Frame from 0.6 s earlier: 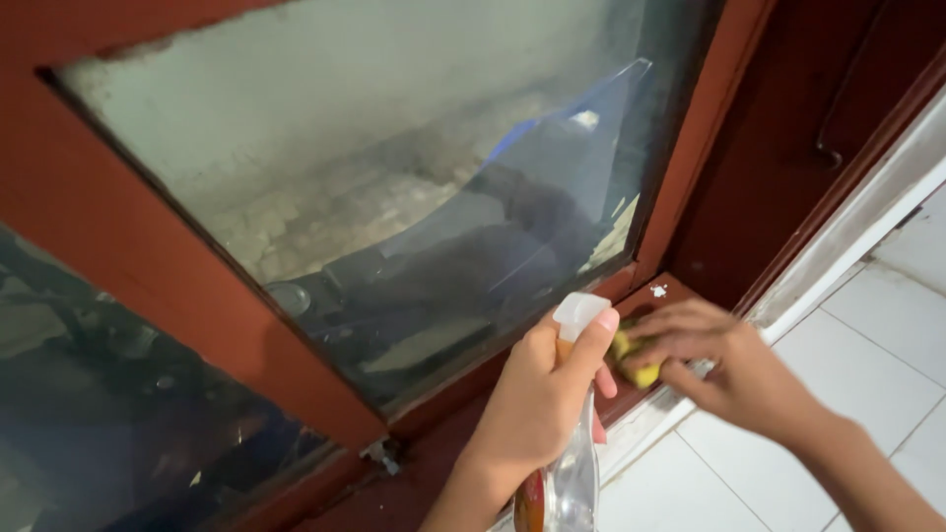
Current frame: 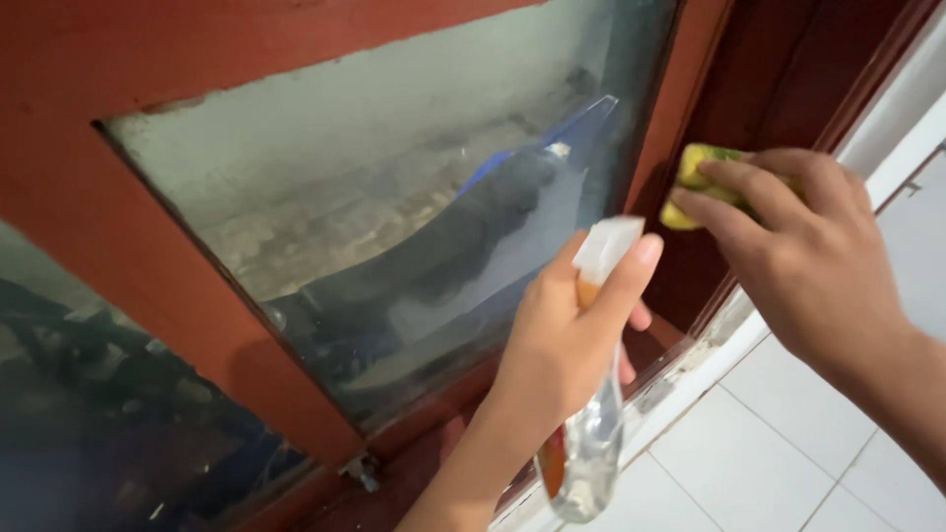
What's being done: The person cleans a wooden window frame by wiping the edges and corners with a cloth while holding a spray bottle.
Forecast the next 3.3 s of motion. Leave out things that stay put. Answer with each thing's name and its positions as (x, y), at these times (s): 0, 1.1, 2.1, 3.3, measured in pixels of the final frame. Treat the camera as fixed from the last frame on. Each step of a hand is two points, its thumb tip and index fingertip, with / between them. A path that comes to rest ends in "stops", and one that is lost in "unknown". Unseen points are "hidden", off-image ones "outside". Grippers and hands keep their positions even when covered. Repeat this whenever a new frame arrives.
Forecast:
clear spray bottle: (588, 392) (584, 410) (577, 397) (621, 411)
yellow-green sponge: (707, 186) (674, 254) (646, 307) (666, 318)
left hand: (649, 244)/(643, 253) (643, 262)/(638, 279) (644, 268)/(631, 286) (659, 274)/(639, 296)
right hand: (725, 241)/(691, 202) (686, 310)/(644, 279) (661, 340)/(636, 317) (695, 334)/(664, 321)

